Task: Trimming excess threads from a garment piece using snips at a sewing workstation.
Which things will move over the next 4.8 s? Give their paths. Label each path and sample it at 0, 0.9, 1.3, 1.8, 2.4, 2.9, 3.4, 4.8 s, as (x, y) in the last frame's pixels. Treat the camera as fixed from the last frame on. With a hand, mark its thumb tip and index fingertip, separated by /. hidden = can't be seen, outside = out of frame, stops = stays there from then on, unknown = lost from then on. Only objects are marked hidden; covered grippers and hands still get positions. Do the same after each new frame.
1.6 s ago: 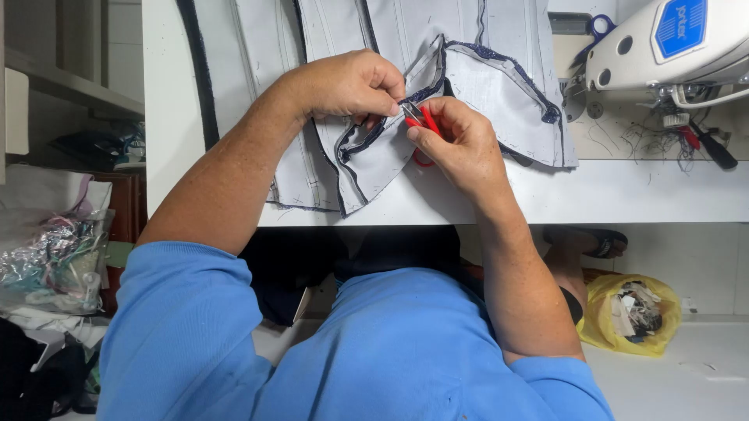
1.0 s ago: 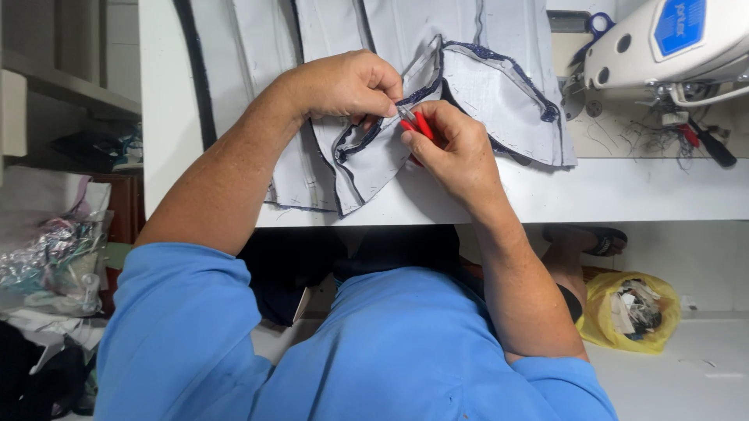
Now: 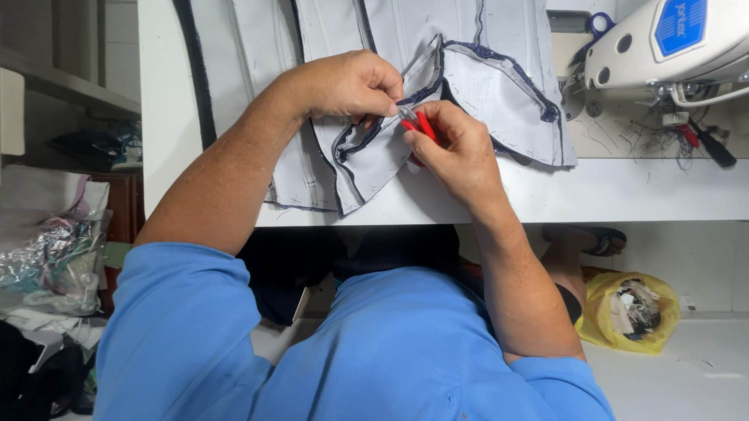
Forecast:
red thread snips: (420, 126) (422, 122) (423, 123) (437, 118) (432, 118) (426, 124) stops
right hand: (408, 135)/(410, 129) (412, 130)/(417, 126) (413, 132)/(416, 123) (427, 123)/(432, 116) (422, 126)/(419, 111) (418, 133)/(412, 125) (418, 134)/(411, 131) (419, 134)/(412, 132)

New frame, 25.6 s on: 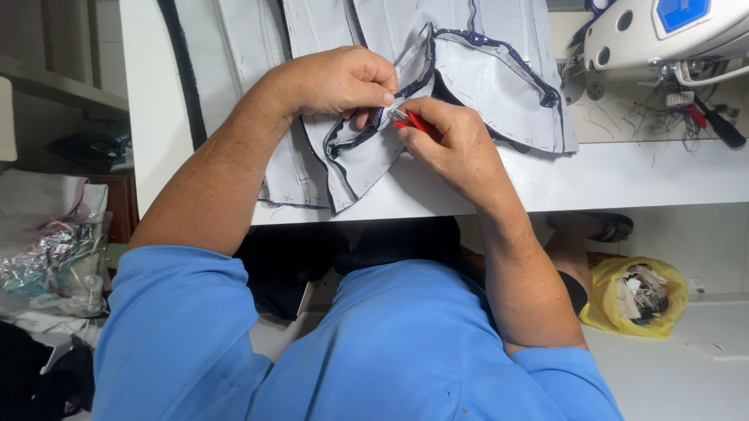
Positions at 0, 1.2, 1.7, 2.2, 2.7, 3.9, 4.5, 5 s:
red thread snips: (412, 123) (410, 123) (427, 113) (415, 113) (412, 120) stops
right hand: (406, 133)/(396, 129) (404, 133)/(392, 126) (418, 118)/(415, 110) (404, 114)/(412, 115) (394, 120)/(398, 112) (406, 130)/(417, 132) stops

